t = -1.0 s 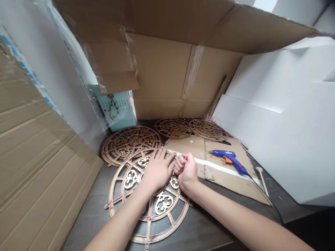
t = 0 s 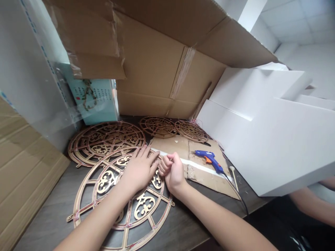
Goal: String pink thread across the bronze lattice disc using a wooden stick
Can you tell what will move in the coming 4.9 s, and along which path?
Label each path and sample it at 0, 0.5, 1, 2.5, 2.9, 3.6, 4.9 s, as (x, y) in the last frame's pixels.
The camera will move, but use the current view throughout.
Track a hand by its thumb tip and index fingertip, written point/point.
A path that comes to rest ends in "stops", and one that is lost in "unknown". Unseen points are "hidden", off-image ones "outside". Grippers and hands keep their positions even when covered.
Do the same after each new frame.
right hand: (167, 155)/(173, 167) (165, 157)/(171, 168) (167, 155)/(171, 167) (167, 153)/(172, 164) (166, 155)/(172, 166) (166, 148)/(171, 159) (166, 146)/(171, 157)

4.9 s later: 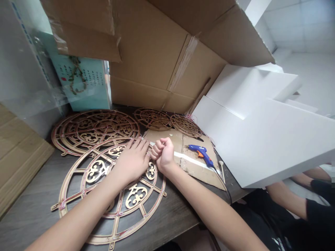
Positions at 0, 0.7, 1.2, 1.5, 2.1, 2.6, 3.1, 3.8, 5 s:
left hand: (149, 154)/(150, 142) (149, 155)/(150, 142) (148, 154)/(149, 142) (148, 154)/(149, 142) (149, 154)/(150, 141) (148, 153)/(151, 142) (145, 151)/(147, 140) (145, 152)/(147, 140) (152, 156)/(156, 153)
right hand: (161, 139)/(165, 150) (158, 141)/(162, 152) (159, 141)/(163, 152) (159, 141)/(162, 151) (159, 137)/(164, 148) (155, 140)/(161, 149) (152, 143)/(157, 153) (156, 138)/(160, 148) (169, 137)/(163, 150)

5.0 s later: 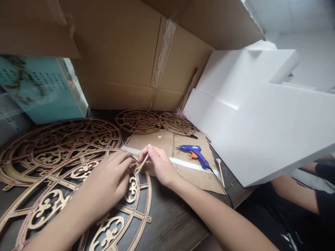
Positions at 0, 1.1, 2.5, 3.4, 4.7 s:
thin wooden stick: (142, 164) (146, 163) (147, 160) (145, 159) (105, 215)
left hand: (130, 171)/(137, 165) (133, 174)/(136, 172) (133, 172)/(136, 171) (133, 172)/(137, 169) (84, 143)/(78, 157)
right hand: (147, 146)/(142, 162) (140, 165)/(139, 174) (139, 162)/(137, 169) (140, 160)/(139, 170) (88, 233)/(89, 238)

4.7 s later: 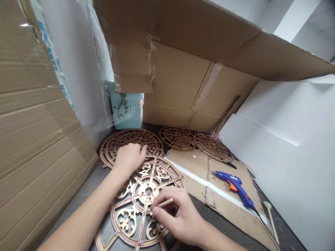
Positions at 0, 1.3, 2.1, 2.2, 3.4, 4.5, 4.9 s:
thin wooden stick: (162, 204) (162, 194) (161, 192) (162, 191) (166, 184) (165, 190) (162, 198)
left hand: (146, 146)/(139, 154) (149, 151)/(143, 157) stops
right hand: (153, 212)/(152, 215) (159, 197)/(153, 200) (160, 194)/(154, 198) (160, 193)/(155, 198) (164, 184)/(162, 193) (158, 196)/(162, 202) (157, 202)/(156, 206)

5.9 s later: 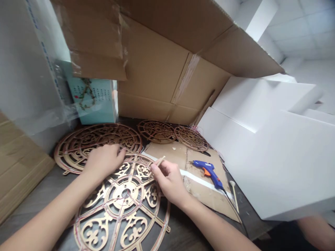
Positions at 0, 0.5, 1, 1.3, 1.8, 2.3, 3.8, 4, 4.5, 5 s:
bronze lattice disc with pink thread: (126, 195) (126, 195) (126, 195) (126, 195) (124, 201) (124, 201) (140, 189) stops
thin wooden stick: (158, 163) (158, 160) (157, 166) (156, 167) (163, 171) (164, 167) (167, 161) (167, 162) (166, 162) (159, 186)
left hand: (126, 149)/(118, 157) (127, 148)/(118, 156) (126, 150)/(118, 158) (126, 150)/(118, 157) (117, 138)/(113, 153) (117, 142)/(111, 154) (129, 154)/(119, 165) stops
right hand: (151, 166)/(151, 175) (155, 163)/(164, 175) (151, 169)/(161, 181) (149, 172)/(157, 183) (153, 166)/(152, 179) (152, 167)/(165, 181) (163, 159)/(167, 169) (162, 159)/(166, 170) (161, 160)/(166, 171) (148, 178)/(142, 197)

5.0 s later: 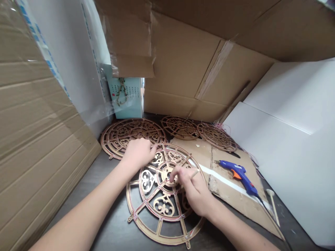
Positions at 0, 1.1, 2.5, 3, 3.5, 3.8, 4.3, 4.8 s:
thin wooden stick: (188, 177) (156, 220) (153, 219) (159, 204) (162, 190) (159, 194) (160, 194) (163, 194)
right hand: (179, 168)/(172, 185) (144, 228)/(138, 227) (142, 226)/(134, 224) (147, 205)/(144, 206) (158, 191)/(152, 197) (157, 194)/(151, 198) (159, 195)/(154, 199) (162, 201)/(159, 200)

